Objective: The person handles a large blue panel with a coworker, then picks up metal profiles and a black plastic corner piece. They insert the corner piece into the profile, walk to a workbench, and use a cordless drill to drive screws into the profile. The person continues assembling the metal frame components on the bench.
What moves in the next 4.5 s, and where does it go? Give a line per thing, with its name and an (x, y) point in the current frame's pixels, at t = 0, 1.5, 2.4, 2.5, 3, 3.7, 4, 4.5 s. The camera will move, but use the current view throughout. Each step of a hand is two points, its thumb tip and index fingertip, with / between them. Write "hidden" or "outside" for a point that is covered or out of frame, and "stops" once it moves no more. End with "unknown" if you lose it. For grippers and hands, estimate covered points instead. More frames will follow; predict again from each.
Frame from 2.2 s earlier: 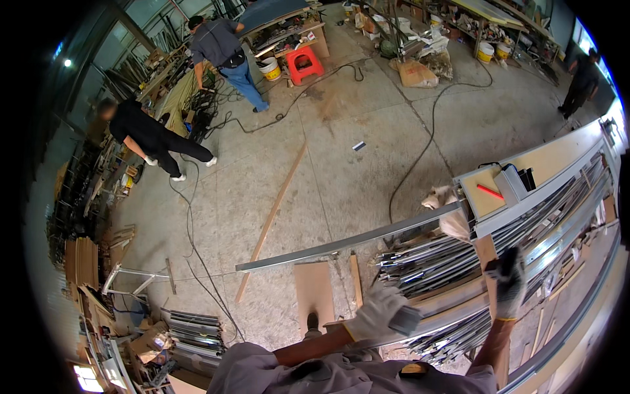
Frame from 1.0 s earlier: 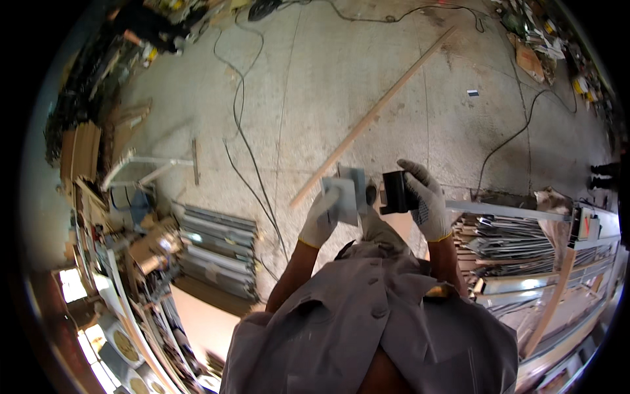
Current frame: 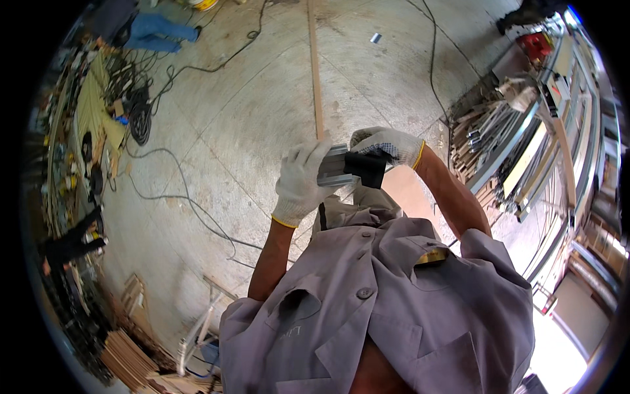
short grey metal profile: (335, 166) outside outside outside outside outside outside outside
black plastic corner piece: (366, 168) outside outside outside outside outside outside outside
left hand: (341, 183)/(329, 140) outside outside outside outside outside outside outside
right hand: (359, 156)/(353, 153) outside outside outside outside outside outside outside

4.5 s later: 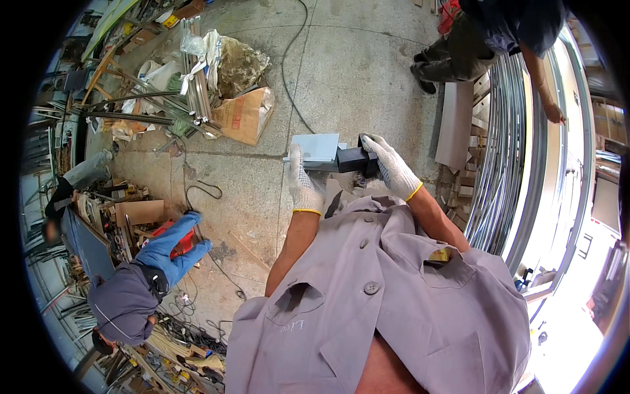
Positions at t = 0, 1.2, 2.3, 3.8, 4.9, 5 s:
short grey metal profile: (316, 152) (302, 145) (310, 148) stops
black plastic corner piece: (358, 159) (335, 142) (356, 121) (353, 125) (367, 113) (371, 112)
left hand: (288, 147)/(307, 140) (275, 134)/(298, 135) (290, 152)/(298, 152) (291, 144)/(301, 147) (295, 155)/(304, 156) (292, 152)/(304, 153)
right hand: (366, 150)/(358, 139) (351, 157)/(332, 125) (363, 130)/(355, 101) (359, 135)/(348, 105) (365, 117)/(367, 93) (372, 117)/(373, 92)

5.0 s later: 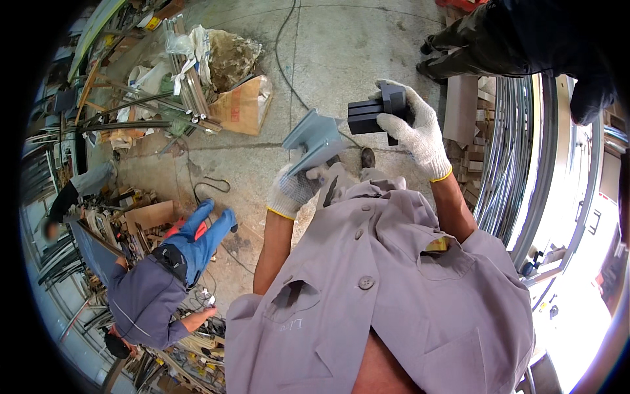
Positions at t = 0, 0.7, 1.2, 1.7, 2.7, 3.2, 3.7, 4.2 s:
short grey metal profile: (314, 142) (331, 141) (341, 138) (308, 146) (315, 139) (310, 118) (304, 83) (323, 47)
black plastic corner piece: (379, 112) (382, 120) (379, 105) (380, 105) (347, 149) (345, 142) (333, 102) (351, 47)
left hand: (297, 153)/(309, 153) (321, 155)/(333, 161) (316, 158)/(327, 144) (284, 137)/(305, 128) (290, 134)/(303, 125) (319, 122)/(296, 106) (310, 82)/(306, 77) (318, 42)/(318, 42)
right hand: (380, 119)/(380, 88) (401, 108)/(372, 102) (390, 89)/(372, 94) (395, 91)/(381, 89) (346, 170)/(352, 124) (334, 159)/(347, 106) (330, 121)/(343, 66) (352, 64)/(350, 29)

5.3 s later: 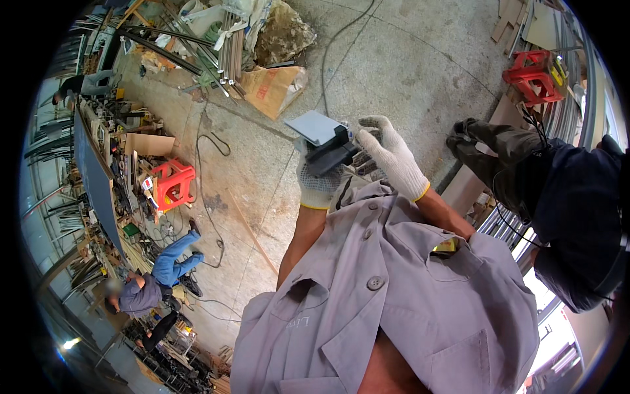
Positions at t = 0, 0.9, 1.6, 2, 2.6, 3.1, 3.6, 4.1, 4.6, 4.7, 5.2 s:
short grey metal profile: (317, 130) (274, 134) (306, 139) (313, 136) (315, 131) (319, 131) (322, 134) (338, 126) (338, 119) (341, 109) (333, 123)
black plastic corner piece: (331, 153) (341, 154) (336, 157) (348, 153) (347, 150) (355, 153) (358, 155) (364, 145) (361, 133) (360, 130) (322, 144)
left hand: (298, 147)/(324, 130) (248, 131)/(264, 119) (284, 128)/(302, 123) (293, 124)/(315, 121) (299, 119)/(319, 117) (304, 121)/(322, 118) (303, 121)/(321, 118) (321, 118)/(331, 115) (341, 116)/(358, 114) (350, 121)/(366, 116) (351, 157)/(348, 137)
right hand: (357, 137)/(361, 126) (354, 167)/(356, 133) (355, 173)/(341, 139) (360, 172)/(357, 127) (355, 173)/(361, 127) (346, 168)/(360, 130) (348, 169)/(362, 128) (353, 161)/(379, 115) (362, 156)/(377, 94) (364, 161)/(377, 96) (360, 157)/(366, 113)

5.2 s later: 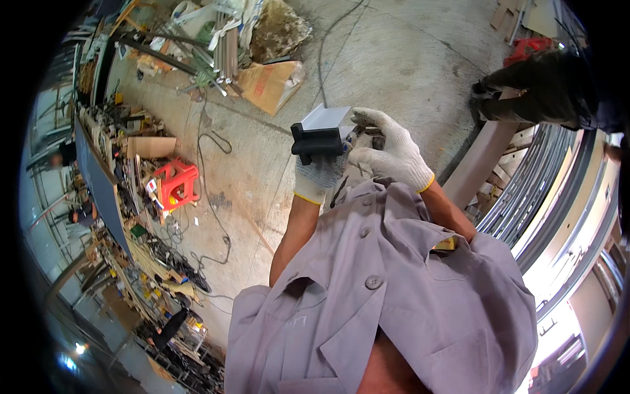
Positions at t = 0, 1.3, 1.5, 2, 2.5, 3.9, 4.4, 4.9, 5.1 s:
short grey metal profile: (327, 121) (313, 120) (335, 116) (311, 135) (265, 186) (257, 315) (232, 318) (200, 289) (193, 280)
black plastic corner piece: (317, 143) (321, 155) (343, 145) (321, 152) (279, 199) (262, 315) (235, 318) (205, 295) (198, 286)
left hand: (346, 156)/(343, 135) (309, 124)/(303, 105) (333, 120)/(324, 103) (316, 153)/(313, 143) (276, 214)/(262, 190) (262, 318)/(263, 314) (234, 323)/(236, 319) (207, 301)/(204, 293) (197, 293)/(197, 284)
right hand: (353, 158)/(359, 111) (327, 170)/(340, 134) (339, 155)/(349, 131) (325, 166)/(323, 151) (282, 210)/(281, 199) (257, 315)/(263, 311) (229, 318)/(241, 312) (202, 296)/(209, 293) (196, 288)/(202, 283)

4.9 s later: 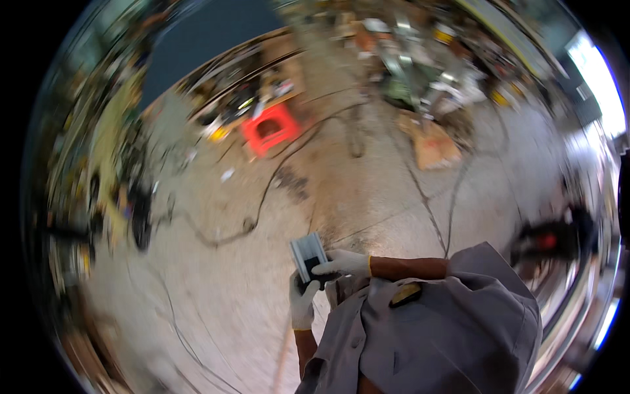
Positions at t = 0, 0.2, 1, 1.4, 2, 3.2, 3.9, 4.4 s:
short grey metal profile: (310, 256) (329, 232) (412, 339) outside outside outside outside outside
black plastic corner piece: (314, 271) (327, 248) (408, 329) outside outside outside outside outside
left hand: (317, 283)/(306, 267) (325, 257)/(320, 243) (391, 336)/(421, 321) outside outside outside outside outside
right hand: (315, 269)/(314, 273) (329, 248)/(326, 250) (407, 337)/(405, 323) outside outside outside outside outside

